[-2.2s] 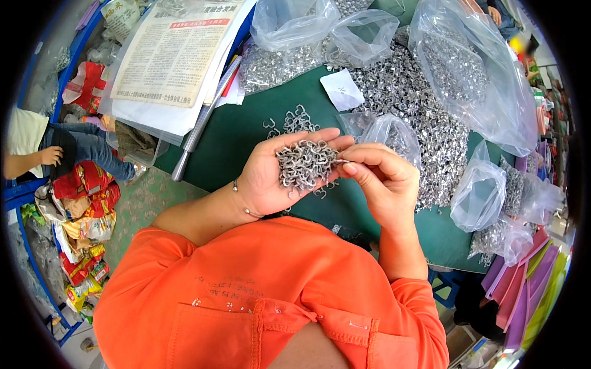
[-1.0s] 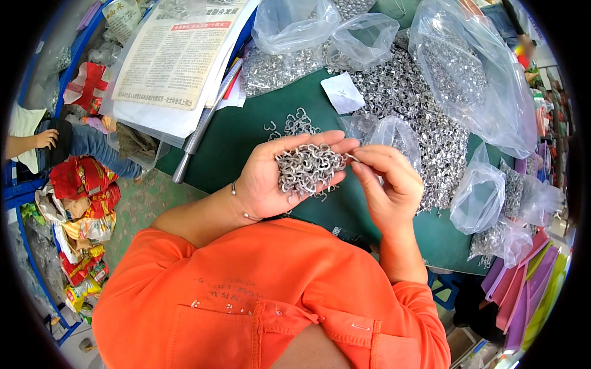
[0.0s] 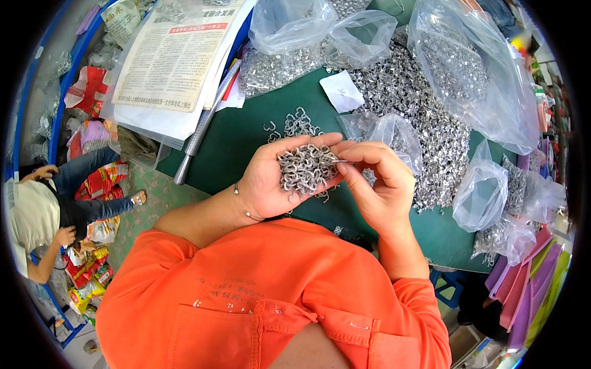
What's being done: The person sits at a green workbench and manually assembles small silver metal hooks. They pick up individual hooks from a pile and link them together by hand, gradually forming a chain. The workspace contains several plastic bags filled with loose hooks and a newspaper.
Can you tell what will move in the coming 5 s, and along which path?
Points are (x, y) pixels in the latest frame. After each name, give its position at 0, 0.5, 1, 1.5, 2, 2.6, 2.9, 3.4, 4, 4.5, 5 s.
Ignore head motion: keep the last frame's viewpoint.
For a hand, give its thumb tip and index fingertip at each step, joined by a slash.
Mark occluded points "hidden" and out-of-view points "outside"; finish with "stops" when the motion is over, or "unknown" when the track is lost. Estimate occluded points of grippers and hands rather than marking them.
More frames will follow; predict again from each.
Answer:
small silver hook: (340, 161) (337, 161) (331, 168) (333, 168) (337, 159) (353, 163) (395, 33) hidden hidden hidden hidden
right hand: (344, 165)/(346, 156) (345, 166)/(347, 157) (342, 169)/(339, 164) (347, 164)/(344, 164) (347, 165)/(358, 160) (359, 161)/(368, 163) (406, 47)/(407, 38) (334, 170)/(334, 155) (328, 166)/(326, 155) (335, 160)/(334, 145) (343, 166)/(366, 142)

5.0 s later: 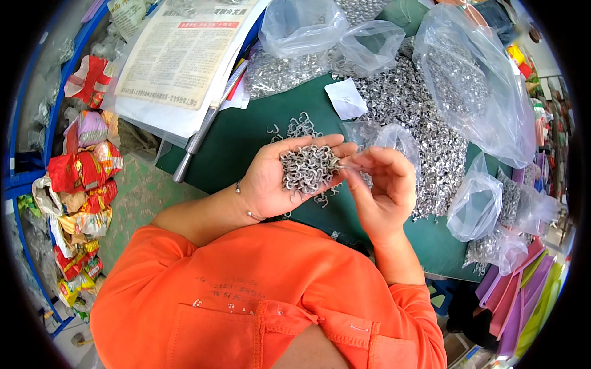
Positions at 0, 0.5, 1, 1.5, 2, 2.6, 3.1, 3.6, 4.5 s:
small silver hook: (345, 166) (343, 176) (343, 181) (398, 122) hidden hidden hidden hidden hidden
small silver hook: hidden hidden hidden hidden hidden hidden (330, 168) (335, 161) (386, 51)
left hand: (306, 134)/(340, 137) (307, 135)/(343, 136) (305, 135)/(340, 136) (305, 137)/(337, 139) (293, 130)/(331, 129) (299, 133)/(334, 134) (301, 134)/(335, 135) (302, 132)/(336, 132) (295, 128)/(330, 127)
right hand: (345, 173)/(369, 151) (356, 180)/(359, 169) (346, 185)/(354, 181) (394, 128)/(408, 122) (338, 154)/(331, 138) (336, 166)/(333, 153) (333, 171)/(334, 162) (337, 171)/(339, 157) (389, 60)/(389, 49)

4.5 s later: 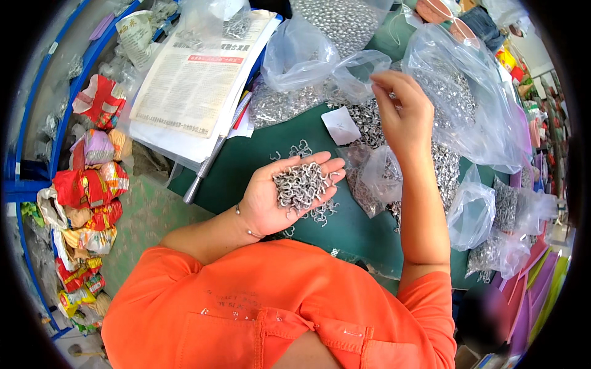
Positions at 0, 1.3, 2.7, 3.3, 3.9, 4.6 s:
right hand: (377, 89)/(376, 79) (335, 183)/(337, 165) (327, 179)/(329, 170) (331, 181)/(327, 170) (334, 178)/(333, 169) (342, 183)/(351, 167)

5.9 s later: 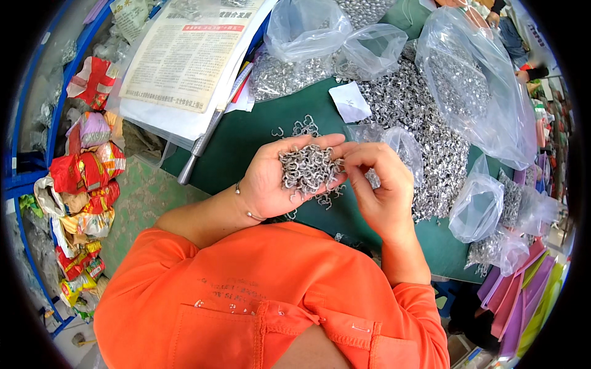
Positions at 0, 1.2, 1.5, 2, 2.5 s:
small silver hook: hidden hidden (330, 162) (334, 163) (346, 163)
right hand: (349, 167)/(350, 160) (337, 153)/(334, 143) (339, 165)/(338, 156) (346, 163)/(346, 154) (346, 167)/(363, 138)

